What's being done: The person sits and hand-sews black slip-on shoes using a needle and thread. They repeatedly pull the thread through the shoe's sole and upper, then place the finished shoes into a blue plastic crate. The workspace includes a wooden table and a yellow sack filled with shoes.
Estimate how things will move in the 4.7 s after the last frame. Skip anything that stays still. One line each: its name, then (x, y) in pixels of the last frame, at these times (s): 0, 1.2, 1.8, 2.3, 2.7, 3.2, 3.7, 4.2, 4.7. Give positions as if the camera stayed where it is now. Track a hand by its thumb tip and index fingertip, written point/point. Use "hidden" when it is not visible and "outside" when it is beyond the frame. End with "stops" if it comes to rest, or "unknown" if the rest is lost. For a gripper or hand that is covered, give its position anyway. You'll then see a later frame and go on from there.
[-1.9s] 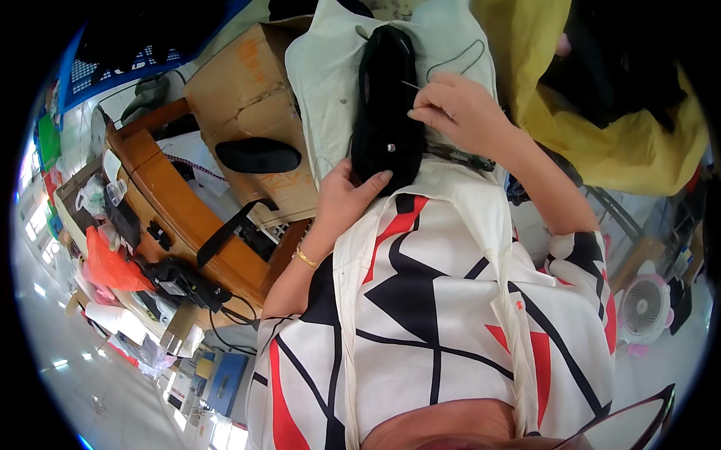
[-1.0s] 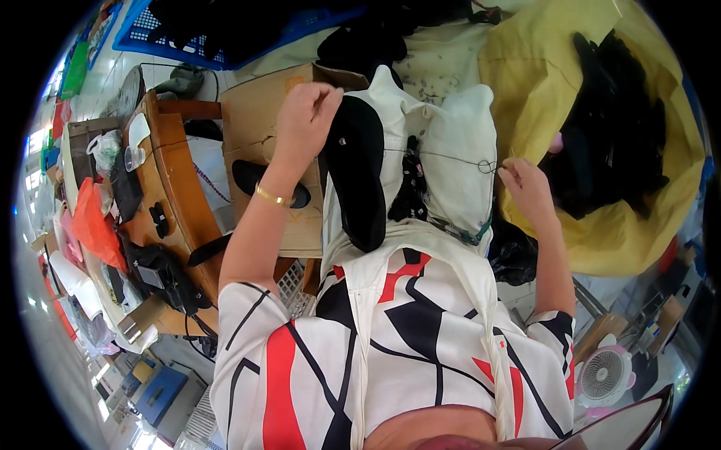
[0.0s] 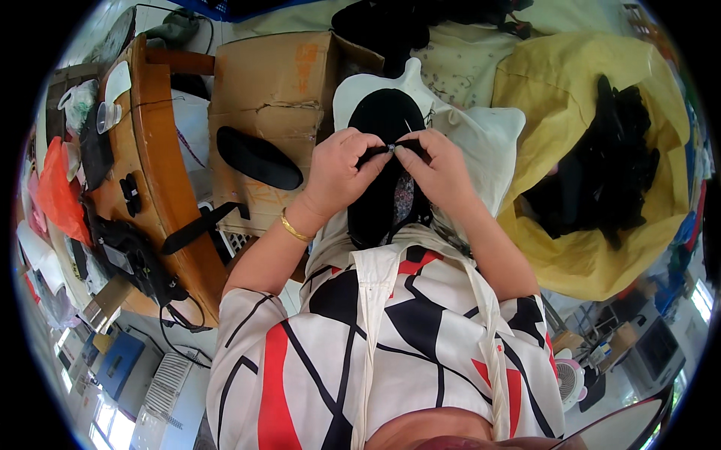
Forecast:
black slip-on shoe with bow: (383, 169) (386, 168) (388, 170) (380, 170) (366, 170) (385, 176) stops
needle with black thread: (408, 126) (443, 144) (409, 183) (369, 224) (478, 179) (505, 185) (390, 139) stops
left hand: (383, 156)/(380, 144) (384, 135)/(381, 119) (382, 145)/(392, 125) (367, 133)/(371, 129) (335, 122)/(334, 115) (400, 147)/(361, 123) (371, 124)/(363, 126) (376, 129)/(374, 128) (380, 133)/(376, 131)
right hand: (399, 153)/(404, 145) (446, 148)/(456, 153) (424, 186)/(417, 204) (380, 230)/(383, 236) (492, 176)/(488, 186) (512, 185)/(511, 173) (396, 159)/(394, 161) (400, 163)/(394, 157) (397, 156)/(397, 148)

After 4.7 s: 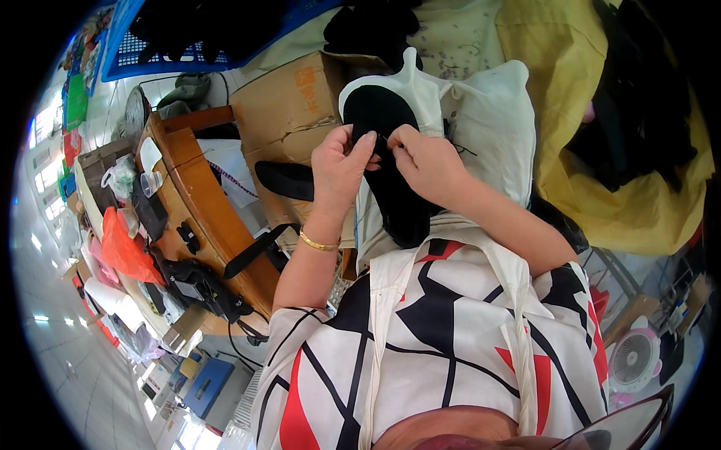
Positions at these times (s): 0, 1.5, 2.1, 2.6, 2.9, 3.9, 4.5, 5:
needle with black thread: (384, 137) (391, 135) (375, 96) (633, 121) (611, 102) (424, 139) (402, 103) (393, 138)
left hand: (372, 133)/(371, 132) (371, 130)/(374, 133) (378, 131)/(375, 137) (378, 128)/(368, 139) (374, 125)/(373, 133) (374, 146)/(381, 119) (379, 141)/(375, 117) (378, 132)/(382, 112)
right hand: (398, 149)/(396, 141) (398, 139)/(401, 128) (379, 103)/(385, 107) (657, 121)/(658, 120) (627, 108)/(625, 100) (427, 162)/(439, 158) (420, 102)/(412, 121) (415, 139)/(410, 155)

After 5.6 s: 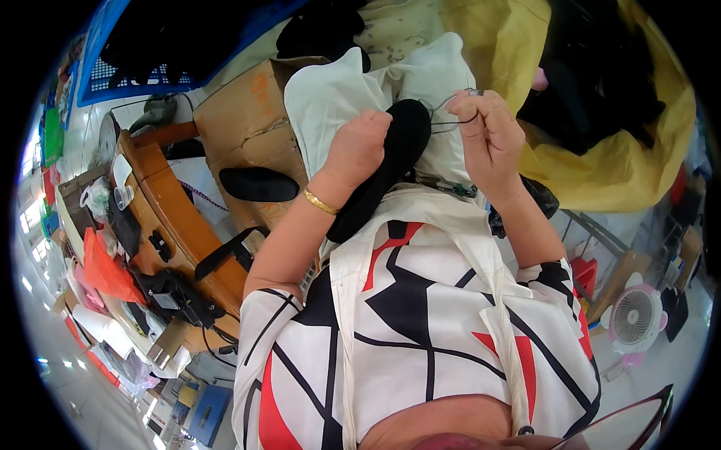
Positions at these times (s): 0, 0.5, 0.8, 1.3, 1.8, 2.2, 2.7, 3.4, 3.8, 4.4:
needle with black thread: (444, 123) (444, 139) (489, 151) (419, 140) (391, 138) (515, 104) (573, 136) (608, 150) (431, 143) (401, 141)
left hand: (373, 135)/(387, 120) (397, 132)/(384, 141) (404, 144)/(395, 148) (395, 137)/(389, 142) (386, 139)/(384, 146) (388, 143)/(385, 149) (393, 140)/(386, 133) (389, 136)/(387, 129) (385, 136)/(375, 137) (387, 152)/(385, 156)
right hand: (456, 108)/(456, 108) (447, 148)/(452, 144) (494, 157)/(500, 155) (437, 141)/(435, 137) (404, 139)/(405, 136) (525, 96)/(523, 99) (592, 131)/(589, 134) (613, 144)/(614, 144) (436, 152)/(443, 144) (420, 144)/(421, 140)

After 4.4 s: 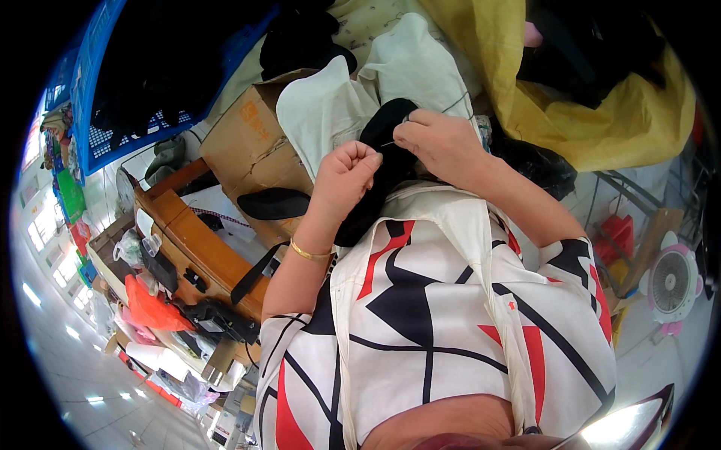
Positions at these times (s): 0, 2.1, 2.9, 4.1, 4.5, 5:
needle with black thread: (389, 143) hidden (419, 125) (419, 125) (419, 125) (422, 138)
green-handled scissors: (453, 179) (453, 179) (437, 179) (398, 139) (405, 173) (446, 174)
left hand: (376, 158)/(377, 162) (382, 138)/(378, 138) (379, 130)/(374, 131) (380, 130)/(379, 131) (375, 129)/(376, 131) (386, 161)/(385, 165)

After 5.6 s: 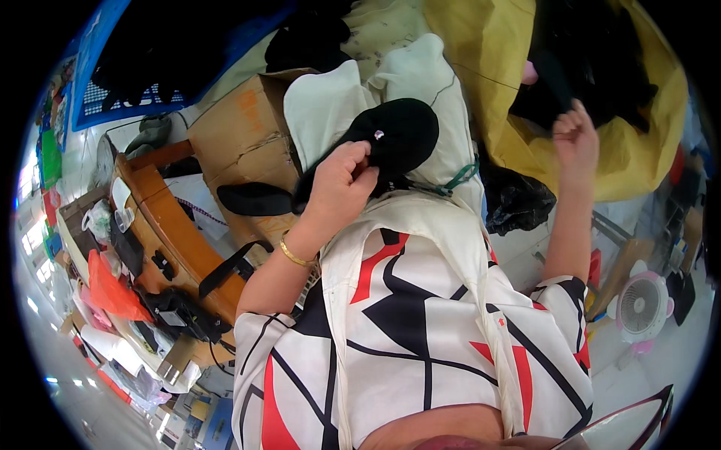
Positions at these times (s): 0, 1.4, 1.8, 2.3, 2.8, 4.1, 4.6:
black slip-on shoe with bow: (377, 150) (328, 137) hidden hidden hidden hidden hidden
needle with black thread: (561, 110) hidden (579, 63) (463, 109) hidden hidden hidden
left hand: (370, 170)/(370, 160) (359, 168)/(345, 166) (349, 137)/(332, 125) (305, 129)/(298, 131) (376, 114)/(374, 108) (340, 118)/(338, 117) (336, 122)/(327, 115)
right hand: (578, 106)/(575, 106) (382, 154)/(399, 137) (606, 58)/(593, 50) (467, 96)/(461, 105) (427, 128)/(437, 132) (435, 97)/(443, 96) (428, 92)/(437, 90)

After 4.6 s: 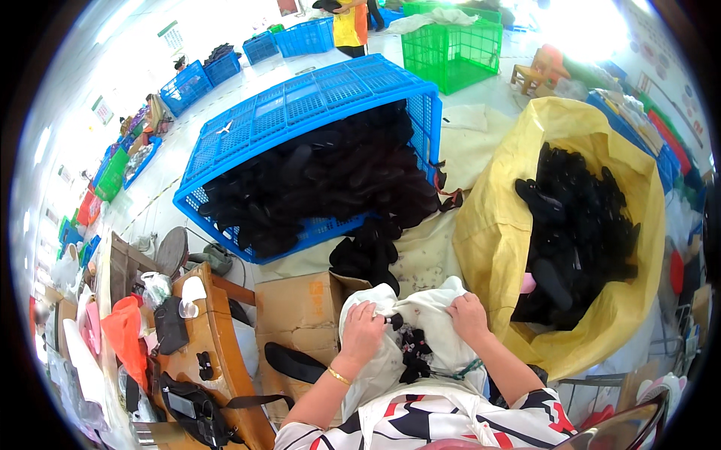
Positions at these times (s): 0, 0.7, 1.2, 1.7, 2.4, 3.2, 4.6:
left hand: (386, 325)/(382, 318) (412, 339)/(408, 341) (391, 329)/(398, 332) (401, 338)/(402, 333) (409, 345)/(409, 334) (403, 336)/(407, 330) (407, 345)/(412, 343)
right hand: (449, 310)/(455, 308) (438, 321)/(440, 315) (420, 316)/(418, 327) (415, 325)/(416, 330) (411, 337)/(414, 332) (409, 329)/(414, 329) (412, 338)/(416, 339)

